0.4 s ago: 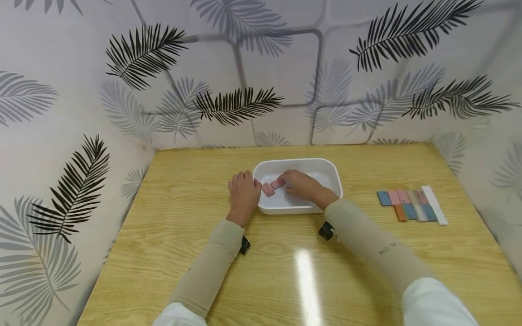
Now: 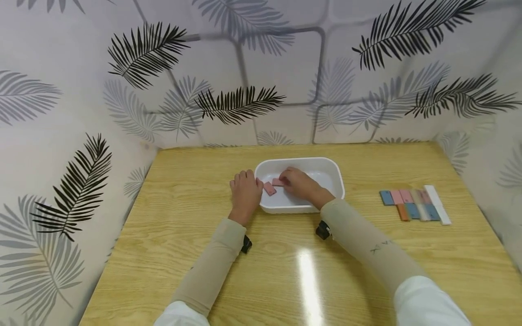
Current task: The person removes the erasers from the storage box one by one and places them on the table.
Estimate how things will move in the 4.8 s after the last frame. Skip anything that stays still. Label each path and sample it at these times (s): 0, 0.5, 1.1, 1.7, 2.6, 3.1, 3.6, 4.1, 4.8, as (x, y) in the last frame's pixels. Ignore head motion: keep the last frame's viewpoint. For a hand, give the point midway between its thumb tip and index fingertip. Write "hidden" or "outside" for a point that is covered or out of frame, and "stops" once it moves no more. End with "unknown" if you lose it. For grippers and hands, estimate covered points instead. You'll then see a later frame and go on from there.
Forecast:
pink eraser: (279, 182) (280, 181) (308, 176) (365, 193) (397, 212) (395, 211) (393, 209) (394, 213) (394, 213)
right hand: (281, 181) (283, 182) (310, 178) (361, 193) (388, 210) (388, 214) (385, 213) (327, 190) (275, 191)

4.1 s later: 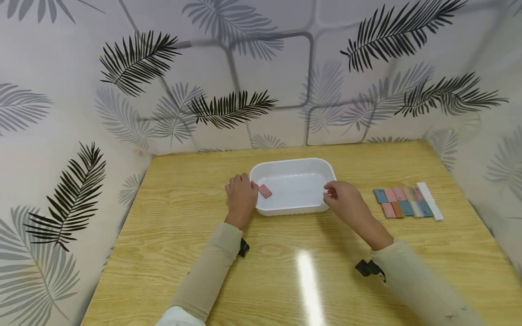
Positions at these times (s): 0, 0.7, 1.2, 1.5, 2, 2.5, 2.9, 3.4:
pink eraser: (265, 191) (265, 192) (263, 191) (265, 190) (312, 174) (370, 179) (376, 195) (373, 196)
right hand: (321, 190) (270, 193) (265, 190) (268, 188) (310, 177) (363, 181) (369, 197) (367, 198)

